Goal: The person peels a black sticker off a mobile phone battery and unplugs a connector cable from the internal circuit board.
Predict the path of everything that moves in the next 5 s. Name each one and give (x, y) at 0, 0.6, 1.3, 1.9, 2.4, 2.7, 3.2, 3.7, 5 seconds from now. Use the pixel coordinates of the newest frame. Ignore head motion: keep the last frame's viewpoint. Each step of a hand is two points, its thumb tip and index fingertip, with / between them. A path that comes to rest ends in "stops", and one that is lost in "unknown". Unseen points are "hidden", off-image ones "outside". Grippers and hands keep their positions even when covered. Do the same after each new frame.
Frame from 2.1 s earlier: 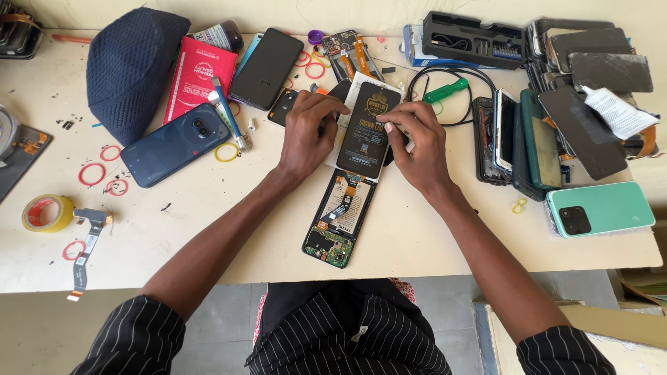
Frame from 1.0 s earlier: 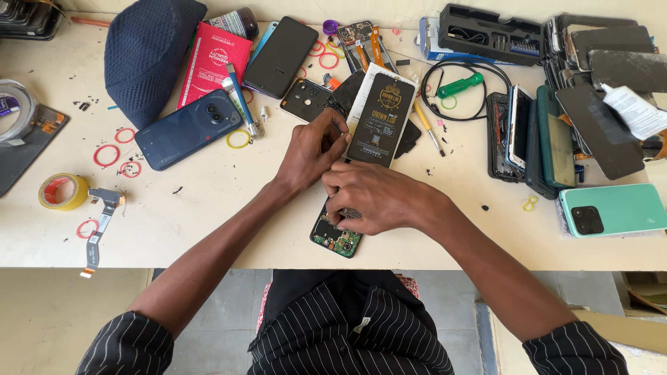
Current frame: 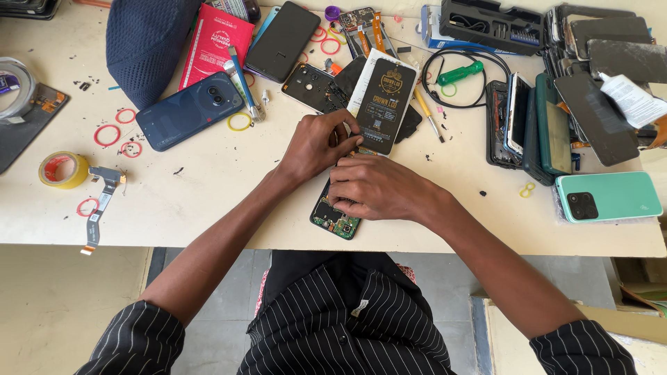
left hand: (359, 141)/(351, 133) (359, 142)/(352, 133) (360, 143)/(352, 134) (359, 142)/(351, 133) (359, 142)/(351, 132) (357, 137)/(350, 129) (330, 197)/(334, 193) (332, 209)/(329, 203) (332, 201)/(326, 200)
right hand: (337, 207)/(339, 201) (336, 208)/(337, 199) (336, 203)/(337, 198) (339, 208)/(338, 199) (339, 205)/(337, 197) (347, 182)/(348, 178) (370, 142)/(383, 144) stops

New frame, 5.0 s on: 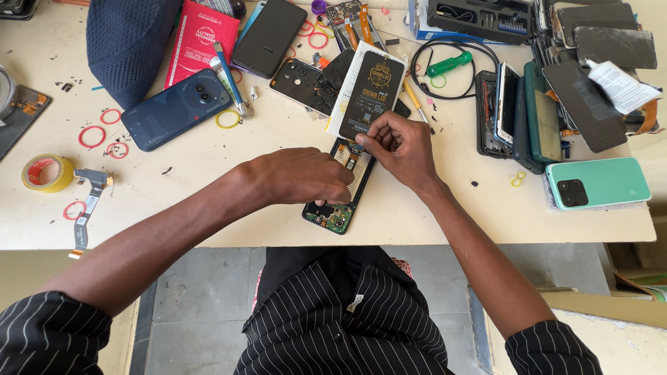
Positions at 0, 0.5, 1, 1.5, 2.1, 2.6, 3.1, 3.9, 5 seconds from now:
left hand: (324, 197)/(318, 195) (335, 197)/(328, 197) (322, 194)/(322, 190) (304, 192)/(306, 189) (328, 135)/(330, 128) (328, 136)/(330, 127) (326, 133)/(328, 128) (327, 119)/(323, 116) (305, 84)/(316, 85)
right hand: (359, 138)/(371, 140) (359, 138)/(371, 140) (358, 140)/(370, 141) (355, 136)/(367, 138) (325, 201)/(327, 195) (327, 200)/(326, 195) (326, 201)/(326, 193) (323, 199)/(320, 190) (316, 137)/(312, 134)

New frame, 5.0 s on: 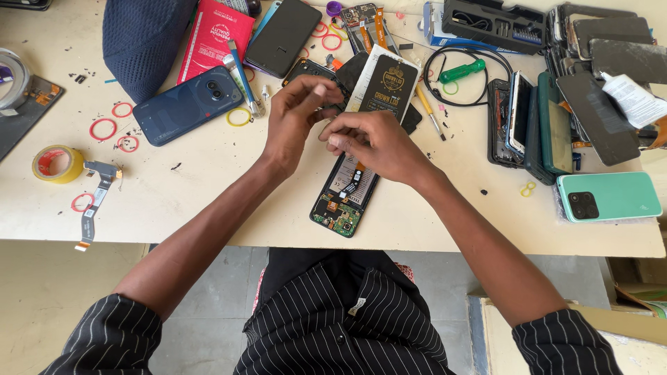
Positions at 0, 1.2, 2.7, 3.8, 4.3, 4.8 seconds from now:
replacement phone screen with orange flex cable: (386, 101) (387, 79) (365, 70) (368, 69) (366, 68) (363, 61)
left hand: (320, 88)/(331, 89) (392, 108)/(364, 68) (371, 115)/(359, 75) (371, 117)/(359, 73) (370, 114)/(354, 72) (374, 110)/(359, 66)
right hand: (330, 142)/(325, 138) (438, 79)/(434, 69) (373, 139)/(376, 130) (372, 139)/(374, 128) (373, 139)/(375, 128) (377, 132)/(381, 121)

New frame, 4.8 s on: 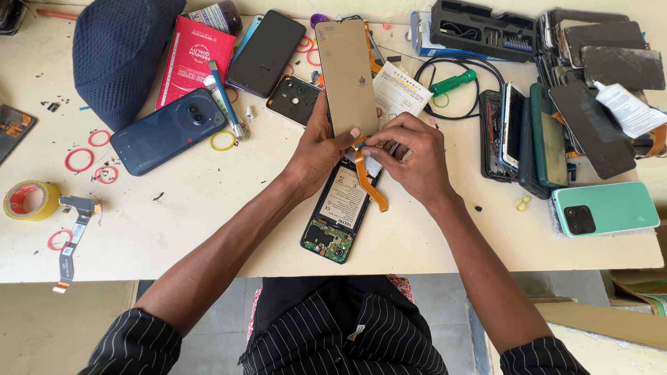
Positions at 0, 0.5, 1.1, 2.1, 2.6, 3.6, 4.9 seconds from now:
replacement phone screen with orange flex cable: (347, 79) (346, 77) (345, 79) (349, 75) (344, 76) (355, 193) (353, 166)
small blue sticker tab: (357, 145) (357, 145) (355, 146) (360, 144) (419, 119) hidden hidden
left hand: (360, 130)/(343, 83) (358, 131)/(341, 84) (357, 133)/(342, 87) (358, 133)/(339, 81) (353, 118)/(342, 84) (354, 108)/(411, 148) (344, 107)/(380, 121)
right hand: (366, 152)/(369, 141) (365, 150)/(364, 138) (361, 150)/(364, 141) (367, 156)/(370, 149) (430, 124)/(431, 120) (392, 165)/(382, 150) (386, 124)/(374, 103)

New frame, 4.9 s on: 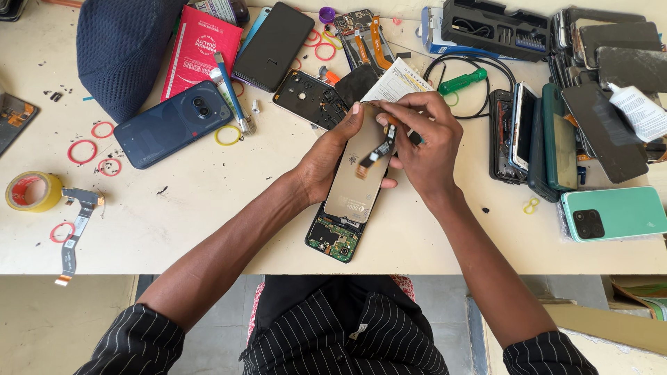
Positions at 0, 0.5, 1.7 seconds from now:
right hand: (396, 122)/(385, 99) (386, 126)/(377, 108) (384, 128)/(378, 113)

